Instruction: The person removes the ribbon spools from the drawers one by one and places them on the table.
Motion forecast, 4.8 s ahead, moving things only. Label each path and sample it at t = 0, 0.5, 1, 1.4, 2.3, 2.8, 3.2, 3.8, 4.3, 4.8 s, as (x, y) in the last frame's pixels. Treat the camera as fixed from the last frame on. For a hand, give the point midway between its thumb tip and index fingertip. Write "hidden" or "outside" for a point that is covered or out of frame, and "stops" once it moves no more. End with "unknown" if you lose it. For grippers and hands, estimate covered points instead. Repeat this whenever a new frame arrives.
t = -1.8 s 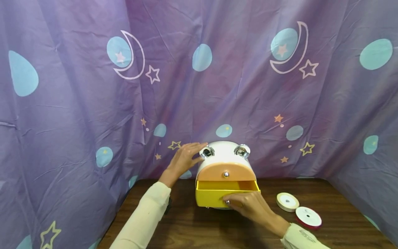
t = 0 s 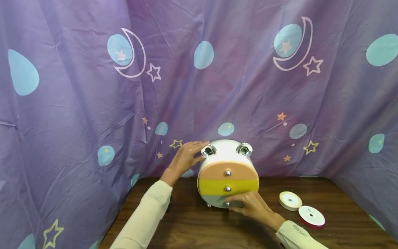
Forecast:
pale gray-green drawer: (225, 202) (225, 202) (225, 202) (225, 202) (225, 202) (227, 208) (229, 220) (230, 230) stops
right hand: (233, 203) (234, 205) (231, 203) (231, 203) (231, 204) (233, 211) (236, 222) (237, 233) (236, 236) (233, 211)

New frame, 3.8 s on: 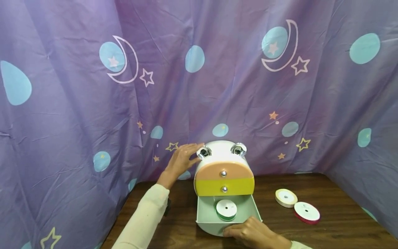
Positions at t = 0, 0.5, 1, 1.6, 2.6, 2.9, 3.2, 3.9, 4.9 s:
green ribbon spool: (226, 209) (226, 209) (226, 209) (225, 210) (228, 203) (235, 197) (249, 194) (276, 203) (281, 210)
right hand: (234, 232) (233, 235) (229, 210) (227, 209) (230, 206) (236, 197) (250, 193) (276, 200) (281, 210)

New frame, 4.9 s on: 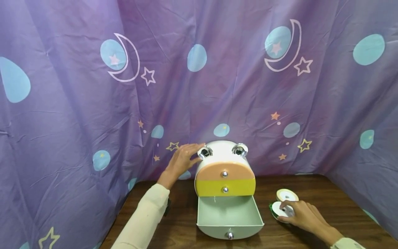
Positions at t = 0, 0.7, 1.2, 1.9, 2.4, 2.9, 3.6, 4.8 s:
pale gray-green drawer: (229, 232) (229, 232) (229, 232) (229, 232) (228, 233) (227, 232) (227, 223) (223, 203)
right hand: (282, 211) (280, 201) (270, 196) (244, 216) (233, 235) (233, 237) (234, 226) (229, 205)

